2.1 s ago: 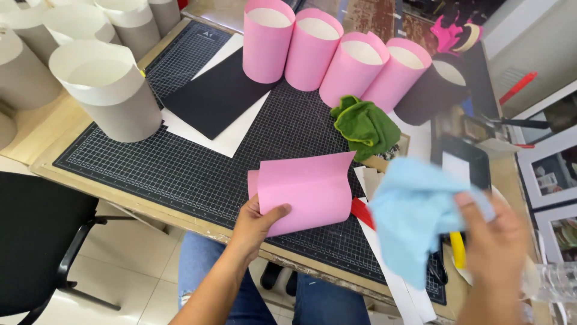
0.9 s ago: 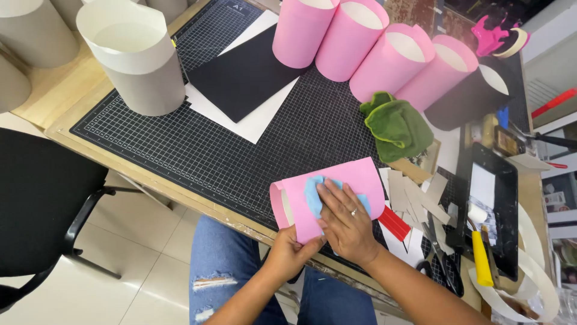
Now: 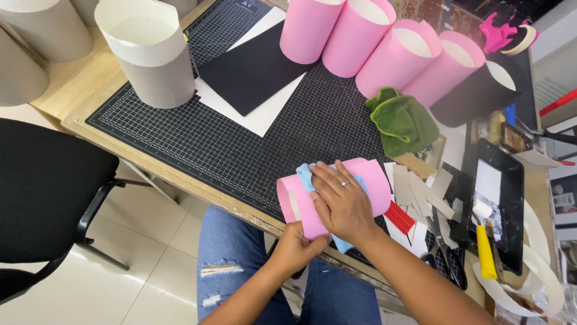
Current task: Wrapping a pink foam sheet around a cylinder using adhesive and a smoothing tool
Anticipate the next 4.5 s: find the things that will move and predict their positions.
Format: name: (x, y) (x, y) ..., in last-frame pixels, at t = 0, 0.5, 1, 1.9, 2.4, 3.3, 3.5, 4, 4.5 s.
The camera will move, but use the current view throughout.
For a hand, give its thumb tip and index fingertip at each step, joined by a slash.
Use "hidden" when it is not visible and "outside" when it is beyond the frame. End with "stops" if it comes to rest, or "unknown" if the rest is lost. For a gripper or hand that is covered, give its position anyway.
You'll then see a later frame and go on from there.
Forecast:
pink-wrapped cylinder: (334, 196) (328, 204) (336, 206) (338, 205) (340, 203) (323, 190) (328, 188) (320, 192) (323, 188)
light blue cloth: (329, 191) (349, 199) (351, 192) (337, 195) (324, 204) (348, 189) (316, 202) (360, 186) (380, 168)
left hand: (326, 238)/(312, 247) (330, 240)/(321, 246) (329, 248)/(318, 257) (330, 250)/(324, 256) (332, 251)/(324, 251) (331, 226)/(330, 215) (329, 227)/(329, 211) (327, 231)/(328, 218) (323, 224)/(320, 210)
right hand: (314, 191)/(309, 179) (341, 179)/(336, 166) (333, 213)/(326, 188) (328, 214)/(324, 188) (306, 218)/(296, 198) (352, 186)/(353, 162) (318, 216)/(313, 195) (360, 177)/(360, 159) (393, 155)/(391, 147)

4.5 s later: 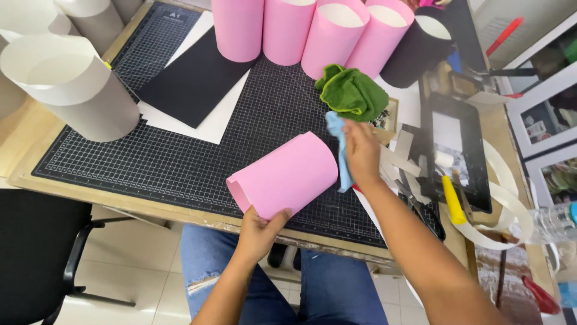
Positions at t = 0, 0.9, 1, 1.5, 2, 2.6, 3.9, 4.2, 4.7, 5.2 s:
pink-wrapped cylinder: (284, 177) (281, 183) (283, 183) (279, 182) (283, 183) (283, 181) (293, 191) (286, 189) (289, 186) (290, 178)
light blue cloth: (339, 144) (345, 134) stops
red plastic scraper: (357, 187) (357, 179) (349, 172) (286, 157) (265, 193) (246, 197) (224, 181) (261, 168) (269, 177) (265, 175)
left hand: (290, 211)/(285, 198) (282, 209)/(275, 202) (283, 210)/(274, 202) (281, 210)/(273, 203) (290, 211)/(282, 203) (290, 211)/(282, 197) (292, 229)/(285, 215) (300, 239)/(294, 220) (303, 223)/(302, 211) (303, 216)/(306, 211)
right hand: (345, 129)/(341, 122) (361, 183)/(363, 172) (362, 179)/(360, 164) (313, 159)/(302, 156) (299, 198)/(288, 193) (289, 197)/(276, 194) (267, 175)/(256, 173) (311, 167)/(310, 149) (303, 181)/(302, 167) (295, 182)/(295, 168)

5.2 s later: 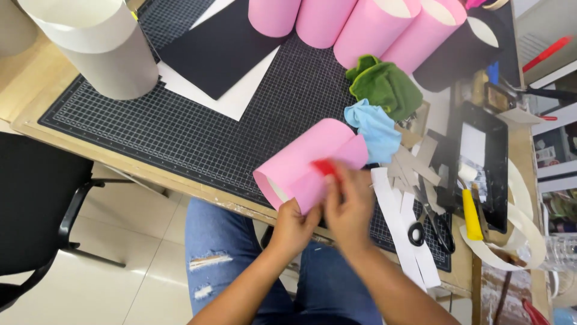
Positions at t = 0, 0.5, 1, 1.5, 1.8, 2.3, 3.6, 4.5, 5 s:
red plastic scraper: (325, 168) (327, 166) (318, 176) (357, 161) (345, 168) (335, 177) (337, 179) (338, 168) (363, 149)
left hand: (318, 209)/(322, 204) (319, 206)/(319, 211) (321, 206)/(321, 212) (318, 199)/(318, 203) (324, 193)/(323, 198) (328, 200)/(326, 196) (326, 193)/(323, 194) (324, 195)/(320, 197) (320, 197)/(316, 198)
right hand: (323, 174)/(325, 160) (330, 172)/(333, 156) (320, 183)/(320, 162) (355, 166)/(365, 148) (343, 174)/(350, 155) (336, 186)/(338, 164) (337, 184)/(341, 165) (339, 176)/(342, 157) (363, 154)/(370, 137)

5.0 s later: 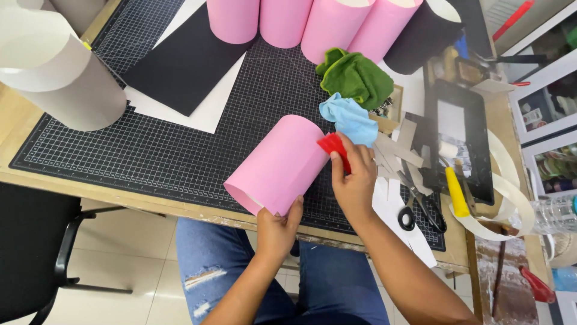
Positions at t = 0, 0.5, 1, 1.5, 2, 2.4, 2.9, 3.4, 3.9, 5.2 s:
red plastic scraper: (334, 147) (335, 151) (342, 145) (327, 153) (331, 151) (321, 143) (335, 130) (311, 135) (306, 129) (311, 146)
left hand: (300, 200)/(297, 201) (301, 201)/(298, 201) (301, 200)/(303, 202) (302, 201)/(304, 202) (298, 197)/(298, 194) (296, 195)/(294, 189) (291, 194)/(288, 185) (291, 194)/(287, 184) (293, 194)/(294, 195) (281, 135)/(275, 107)
right hand: (334, 152)/(337, 134) (336, 157)/(337, 138) (343, 150)/(347, 129) (330, 160)/(329, 141) (333, 158)/(336, 138) (327, 151)/(329, 136) (338, 136)/(339, 118) (320, 141)/(315, 123) (317, 138)/(309, 121) (293, 153)/(303, 133)

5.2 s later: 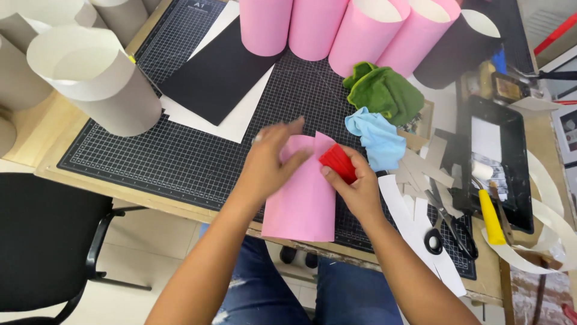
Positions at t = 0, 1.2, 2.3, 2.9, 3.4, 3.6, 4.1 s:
red plastic scraper: (338, 162) (331, 143) (337, 153) (332, 146) (332, 150) (332, 152) (345, 143)
left hand: (310, 152)/(304, 124) (318, 136)/(315, 107) stops
right hand: (319, 170)/(330, 149) (329, 147)/(326, 132) (327, 155)/(332, 139) (330, 149)/(329, 138) (331, 153)/(332, 144) (330, 153)/(330, 145) (338, 144)/(341, 133)

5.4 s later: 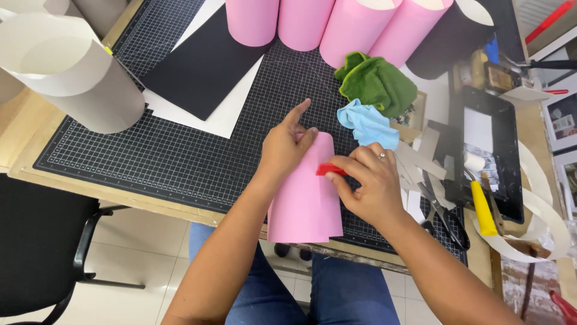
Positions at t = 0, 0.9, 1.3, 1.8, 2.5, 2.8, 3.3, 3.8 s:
red plastic scraper: (331, 170) (335, 196) (332, 219) (339, 201) (333, 185) (335, 173) (325, 226) (334, 221)
left hand: (312, 132)/(308, 101) (315, 132)/(310, 102) (313, 133)/(308, 102) (311, 132)/(305, 102) (304, 135)/(299, 105) (304, 135)/(300, 105) (301, 134)/(296, 104) (299, 133)/(294, 104)
right hand: (329, 172)/(328, 164) (333, 201)/(332, 191) (332, 221)/(330, 214) (331, 204)/(331, 195) (324, 188)/(328, 179) (329, 175)/(333, 166) (328, 228)/(326, 220) (333, 223)/(334, 213)

